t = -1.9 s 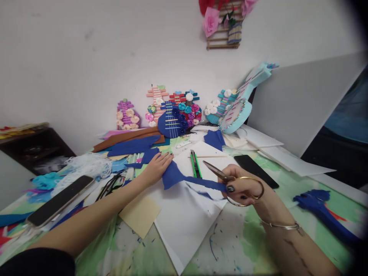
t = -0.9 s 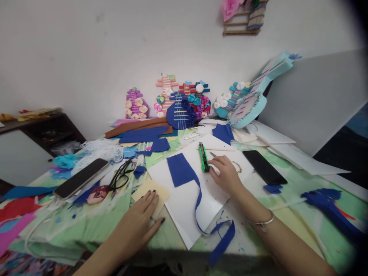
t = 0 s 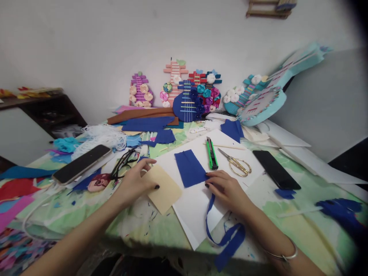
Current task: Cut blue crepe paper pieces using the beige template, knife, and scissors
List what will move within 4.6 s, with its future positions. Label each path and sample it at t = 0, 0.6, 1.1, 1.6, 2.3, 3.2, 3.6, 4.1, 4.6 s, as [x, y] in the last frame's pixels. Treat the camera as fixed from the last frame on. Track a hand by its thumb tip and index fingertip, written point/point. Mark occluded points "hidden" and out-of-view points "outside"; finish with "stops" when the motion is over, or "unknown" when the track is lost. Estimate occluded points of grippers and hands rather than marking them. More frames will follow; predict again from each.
beige template card: [162, 188] [191, 168] [194, 169] [190, 171] stops
left hand: [158, 181]/[156, 163] [187, 160]/[190, 153] [188, 162]/[189, 154] [183, 168]/[184, 160] [185, 180]/[189, 163] [183, 193]/[195, 194] [182, 193]/[193, 194] [185, 200]/[196, 187] [185, 202]/[197, 185]
right hand: [209, 184]/[205, 185] [212, 188]/[206, 186] [216, 184]/[209, 184] [204, 184]/[193, 181] [204, 181]/[191, 176] [205, 185]/[191, 175] [201, 185]/[192, 177] [205, 178]/[196, 174] [212, 181]/[205, 176]

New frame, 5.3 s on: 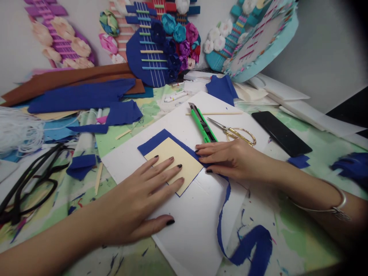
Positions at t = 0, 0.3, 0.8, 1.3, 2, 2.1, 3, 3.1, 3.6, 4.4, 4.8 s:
left hand: [168, 215]/[187, 184] [168, 215]/[185, 184] [169, 216]/[185, 184] [169, 214]/[185, 183] [168, 215]/[187, 183] [169, 215]/[187, 182] [168, 215]/[188, 183] [168, 216]/[188, 183] [171, 219]/[189, 174] [171, 226]/[187, 174] [172, 223]/[188, 175]
right hand: [209, 169]/[198, 168] [209, 168]/[199, 168] [210, 169]/[200, 169] [209, 169]/[199, 169] [209, 168]/[200, 171] [210, 168]/[199, 171] [210, 168]/[198, 166] [216, 144]/[205, 141] [198, 128]/[205, 120] [189, 112]/[192, 126] [188, 117]/[193, 126]

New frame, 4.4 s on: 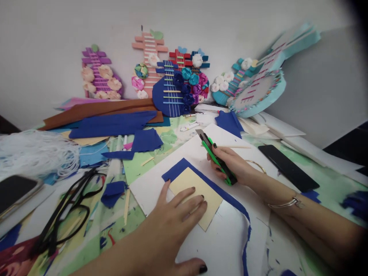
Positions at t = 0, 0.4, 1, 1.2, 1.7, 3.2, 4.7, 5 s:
green utility knife: [217, 157] [216, 157] [205, 162] [203, 163] [204, 163] [208, 164] stops
left hand: [202, 266]/[210, 207] [199, 263]/[211, 208] [201, 265]/[209, 207] [201, 266]/[210, 206] [199, 266]/[211, 206] [199, 265]/[210, 205] [183, 214]/[192, 186] [182, 213]/[191, 186]
right hand: [210, 148]/[211, 159] [209, 151]/[212, 159] [199, 185]/[206, 170] [200, 187]/[205, 172] [200, 187]/[204, 173] [207, 176]/[202, 173] stops

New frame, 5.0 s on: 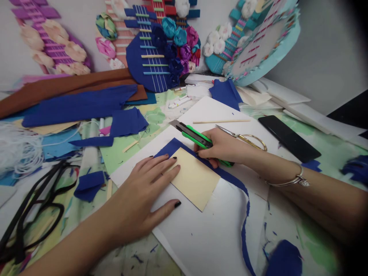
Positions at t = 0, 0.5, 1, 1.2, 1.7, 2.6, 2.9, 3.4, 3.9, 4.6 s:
green utility knife: [201, 141] [201, 140] [200, 141] [201, 141] [201, 141] [263, 49] [262, 92] [243, 146] [233, 156] [233, 158]
left hand: [174, 198]/[183, 169] [174, 199]/[184, 169] [175, 198]/[183, 169] [175, 198]/[184, 169] [174, 198]/[184, 169] [187, 195]/[190, 165] [189, 198]/[190, 165] [190, 199]/[190, 163] [189, 199]/[189, 163] [189, 199]/[187, 164]
right hand: [202, 156]/[196, 153] [202, 156]/[197, 154] [203, 156]/[196, 154] [203, 156]/[197, 153] [202, 156]/[197, 154] [253, 72]/[222, 81] [234, 90]/[233, 101] [203, 147]/[197, 137] [200, 153]/[190, 143] [199, 153]/[189, 145]

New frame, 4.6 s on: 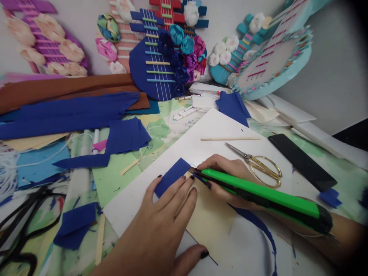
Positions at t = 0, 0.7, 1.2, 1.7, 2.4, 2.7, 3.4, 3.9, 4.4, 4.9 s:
green utility knife: [256, 195] [256, 196] [256, 197] [258, 196] [259, 196] [260, 195] [263, 196] [266, 197] [269, 199] [268, 200]
right hand: [212, 181]/[200, 171] [213, 181]/[199, 172] [215, 181]/[201, 172] [215, 183]/[204, 173] [217, 183]/[205, 174] [217, 186]/[206, 176] [218, 187]/[209, 177] stops

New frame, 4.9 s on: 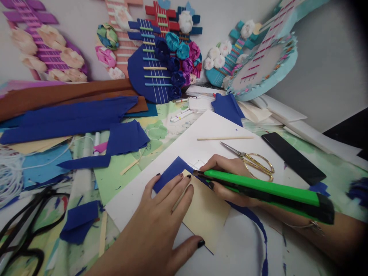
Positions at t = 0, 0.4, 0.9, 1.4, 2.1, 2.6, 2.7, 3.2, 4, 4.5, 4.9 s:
green utility knife: [258, 192] [259, 192] [261, 192] [259, 191] [262, 191] [259, 194] [258, 198] [259, 204] [269, 206] [272, 207] [273, 207]
right hand: [215, 184]/[206, 175] [218, 184]/[206, 176] [219, 185]/[207, 178] [219, 186]/[208, 178] [220, 187]/[209, 179] [221, 190]/[208, 180] [222, 191]/[208, 180] [223, 193]/[211, 182] [230, 195]/[216, 185] [232, 196]/[219, 187] [233, 196]/[219, 188]

